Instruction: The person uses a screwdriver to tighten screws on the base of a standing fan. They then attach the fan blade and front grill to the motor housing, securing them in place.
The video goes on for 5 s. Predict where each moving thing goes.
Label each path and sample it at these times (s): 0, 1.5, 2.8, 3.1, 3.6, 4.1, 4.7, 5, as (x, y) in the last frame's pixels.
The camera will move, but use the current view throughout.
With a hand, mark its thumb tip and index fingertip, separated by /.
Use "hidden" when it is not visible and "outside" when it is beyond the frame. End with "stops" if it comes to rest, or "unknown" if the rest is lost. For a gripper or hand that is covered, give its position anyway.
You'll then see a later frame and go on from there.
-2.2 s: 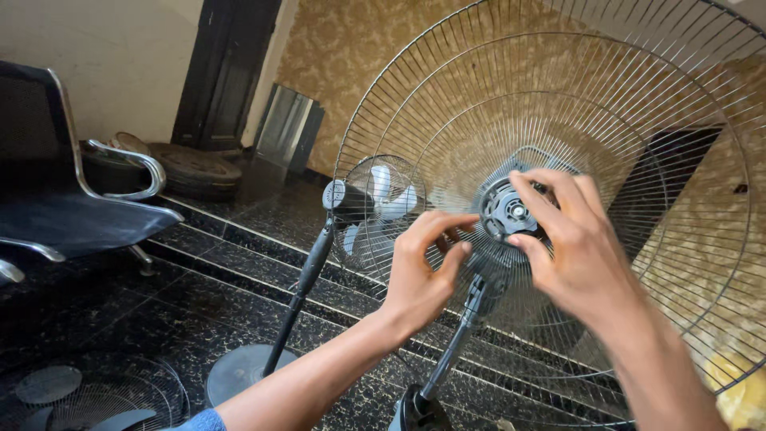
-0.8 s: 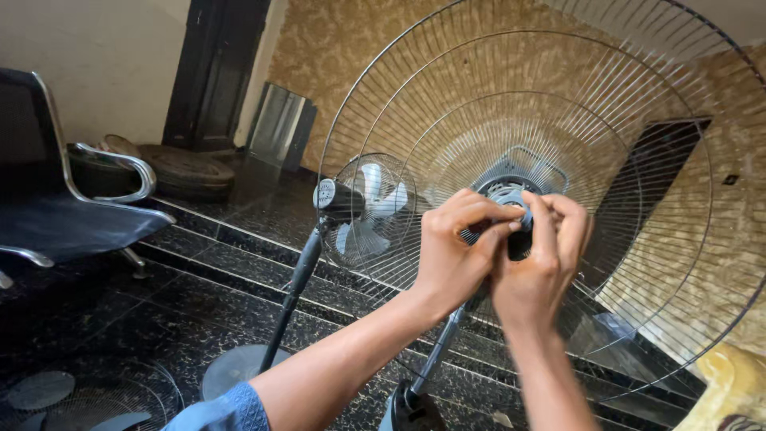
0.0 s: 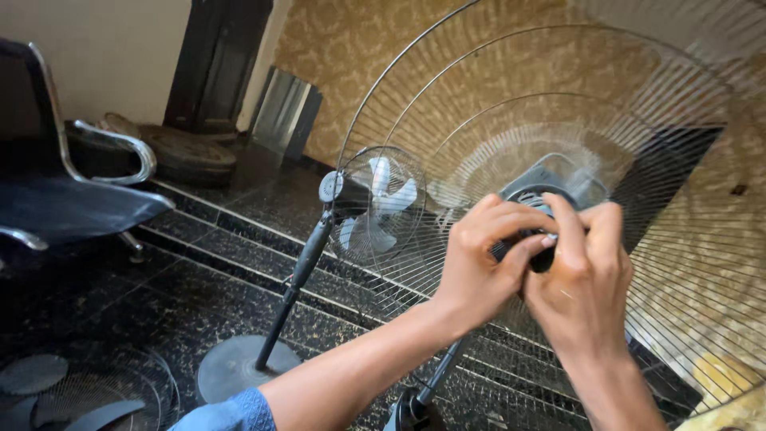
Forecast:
grey plastic fan lock nut: (535, 237) (545, 222) (559, 217) (546, 221) (548, 220) (562, 222) (568, 226) (551, 230)
left hand: (541, 242)/(551, 228) (515, 226)/(541, 186) (522, 221)/(555, 175) (531, 241)/(539, 193) (515, 233)/(547, 190) (509, 226)/(569, 190) (538, 240)/(589, 191) (541, 265)/(533, 199)
right hand: (540, 251)/(551, 199) (556, 248)/(557, 190) (538, 239)/(572, 197) (555, 249)/(563, 198) (556, 241)/(569, 200) (557, 248)/(584, 209) (552, 249)/(588, 215) (562, 256)/(574, 196)

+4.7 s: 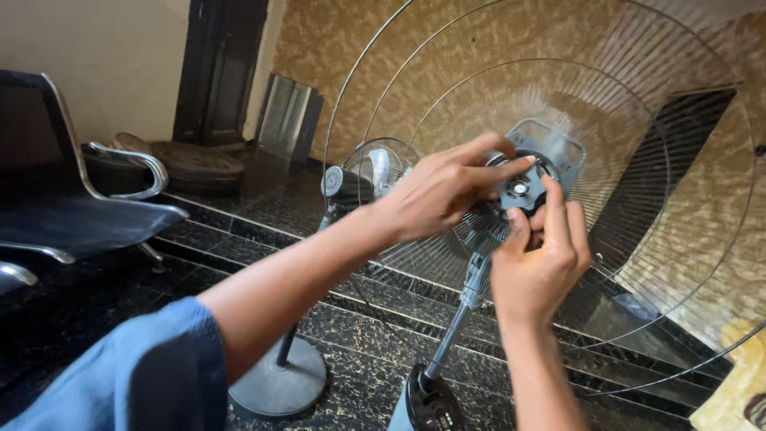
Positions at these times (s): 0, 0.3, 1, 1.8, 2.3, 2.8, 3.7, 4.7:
grey plastic fan lock nut: (521, 188) (504, 192) (508, 185) (517, 182) hidden hidden hidden hidden
grey five-blade fan propeller: hidden hidden hidden hidden hidden outside (85, 424) (195, 380)
left hand: (496, 204)/(535, 151) (499, 227)/(487, 165) (491, 209)/(496, 154) (494, 206)/(516, 151) (436, 245)/(451, 192) outside/(194, 422) outside outside/(120, 423)
right hand: (512, 212)/(539, 176) (519, 216)/(522, 158) (509, 205)/(517, 155) (507, 204)/(530, 164) (508, 250)/(553, 194) outside/(278, 419) outside (229, 401)/(213, 412)

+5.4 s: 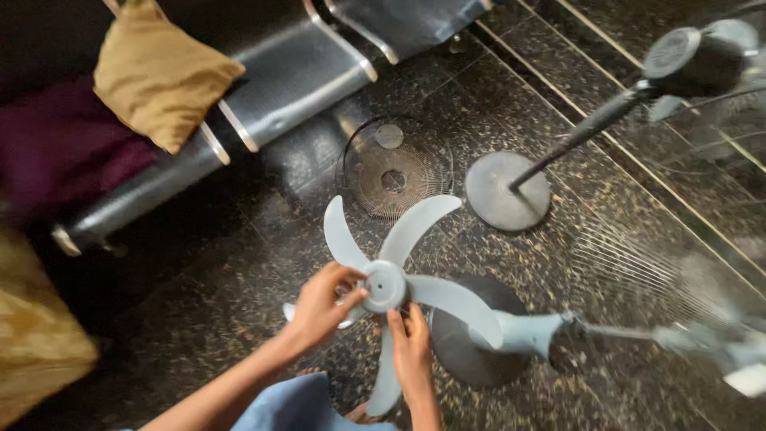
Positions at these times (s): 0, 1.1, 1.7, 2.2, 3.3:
left hand: (366, 292)/(365, 277) outside/(702, 332) unknown
right hand: (392, 312)/(393, 297) outside unknown

